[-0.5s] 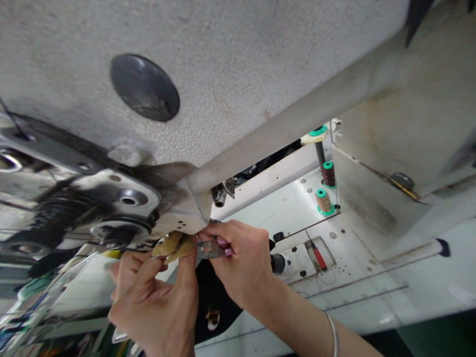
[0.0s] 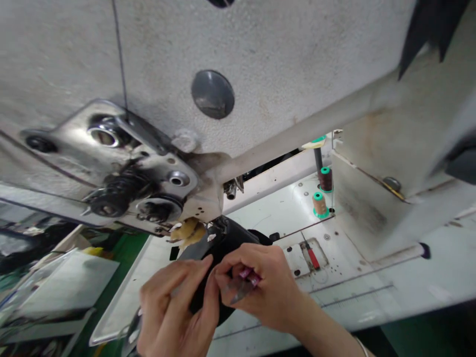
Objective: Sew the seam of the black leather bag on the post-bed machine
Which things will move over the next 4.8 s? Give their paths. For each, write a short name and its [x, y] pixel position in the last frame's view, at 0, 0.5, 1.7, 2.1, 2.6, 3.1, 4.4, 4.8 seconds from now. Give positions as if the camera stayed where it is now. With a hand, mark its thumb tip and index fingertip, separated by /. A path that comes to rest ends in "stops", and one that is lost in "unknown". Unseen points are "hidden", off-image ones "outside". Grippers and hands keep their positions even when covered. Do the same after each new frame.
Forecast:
pink-handled thread snips: [245, 284] [254, 319] [258, 245] [252, 247] [246, 249] [247, 249] [249, 244] [248, 244]
left hand: [211, 273]/[207, 261] [202, 311]/[204, 314] [238, 265]/[244, 256] stops
right hand: [219, 285]/[216, 282] [216, 315]/[195, 309] [234, 232]/[229, 232] [232, 232]/[225, 231] [232, 236]/[223, 233] [233, 235]/[224, 234] [233, 231]/[226, 231] [232, 231]/[225, 231]

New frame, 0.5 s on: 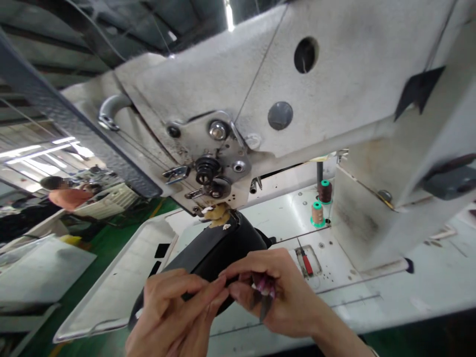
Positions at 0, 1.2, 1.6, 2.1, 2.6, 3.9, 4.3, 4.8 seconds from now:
pink-handled thread snips: [266, 293] [267, 237] [263, 238] [257, 239] [258, 239] [260, 235] stops
left hand: [217, 286]/[223, 286] [247, 254]/[254, 245] [247, 253]/[253, 246] stops
right hand: [234, 287]/[217, 280] [247, 223]/[242, 223] [245, 223]/[239, 222] [245, 227]/[238, 223] [246, 226]/[238, 224] [246, 222]/[240, 222] stops

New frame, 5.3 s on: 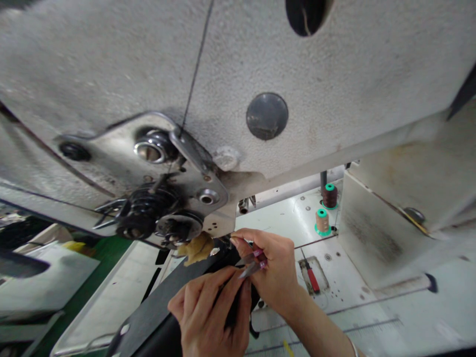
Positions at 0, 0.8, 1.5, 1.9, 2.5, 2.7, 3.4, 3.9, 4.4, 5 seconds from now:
pink-handled thread snips: [254, 261] [255, 262] [254, 262] [252, 263] [251, 264] [250, 264] [250, 257] [256, 255] [262, 253] [261, 248]
black leather bag: [172, 316] [172, 316] [172, 316] [172, 316] [172, 316] [172, 316] [206, 306] [194, 321] [193, 320] [197, 318]
left hand: [241, 283]/[246, 277] [240, 282]/[245, 276] [240, 282]/[245, 275] [239, 283]/[244, 275] [239, 284]/[243, 278] [238, 284]/[243, 278] [205, 252]/[206, 242] [226, 250]/[222, 243] [208, 252]/[208, 243] [219, 253]/[216, 243]

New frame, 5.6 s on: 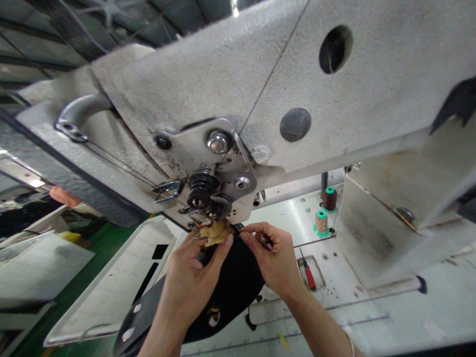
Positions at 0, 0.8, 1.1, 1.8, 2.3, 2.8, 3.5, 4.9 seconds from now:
pink-handled thread snips: [265, 241] [266, 245] [268, 245] [265, 251] [262, 251] [262, 248] [262, 253] [256, 253]
black leather bag: [208, 299] [220, 294] [218, 293] stops
left hand: [232, 240]/[228, 234] [231, 239]/[228, 234] [222, 242]/[219, 239] [220, 243]/[214, 256] [220, 246]/[215, 251] [221, 245]/[217, 253] [222, 246]/[219, 247] [214, 251]/[219, 250]
right hand: [244, 236]/[241, 236] [246, 238]/[241, 237] [248, 236]/[242, 236] [258, 242]/[244, 236] [255, 242]/[243, 236] [253, 239]/[243, 232] [248, 239]/[241, 236] [246, 239]/[239, 234]

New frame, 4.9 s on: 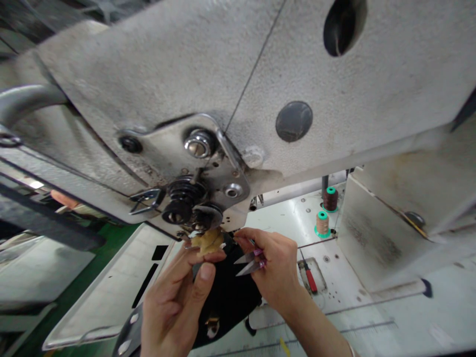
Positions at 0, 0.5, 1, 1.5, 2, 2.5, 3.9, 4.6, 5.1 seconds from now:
pink-handled thread snips: [254, 260] [254, 260] [255, 259] [253, 260] [261, 258] [263, 256] [268, 256] [262, 238] [263, 239]
black leather bag: [212, 302] [207, 301] [211, 304] [222, 305] [216, 303] [217, 303] [186, 304] stops
left hand: [208, 260]/[214, 257] [219, 242]/[212, 244] [227, 245]/[221, 241] [226, 240]/[224, 242] [213, 242]/[214, 245] [214, 252]/[213, 246] [232, 322]/[240, 322] [214, 311]/[225, 309] [213, 311]/[221, 311]
right hand: [243, 245]/[236, 239] [246, 245]/[236, 239] [246, 244]/[235, 238] [241, 244]/[233, 240] [243, 245]/[239, 232] [247, 244]/[239, 245] [241, 247]/[245, 238] [238, 235]/[246, 231] [237, 237]/[251, 238]

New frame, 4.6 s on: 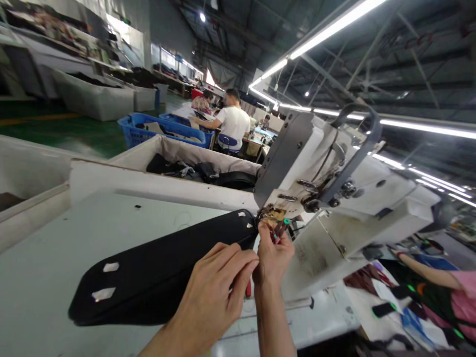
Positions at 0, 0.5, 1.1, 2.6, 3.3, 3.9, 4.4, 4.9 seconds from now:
right hand: [263, 222]/[261, 223] [262, 223]/[264, 229] [261, 222]/[269, 236] [261, 225]/[265, 228] [260, 223]/[267, 228] [263, 220]/[264, 224] stops

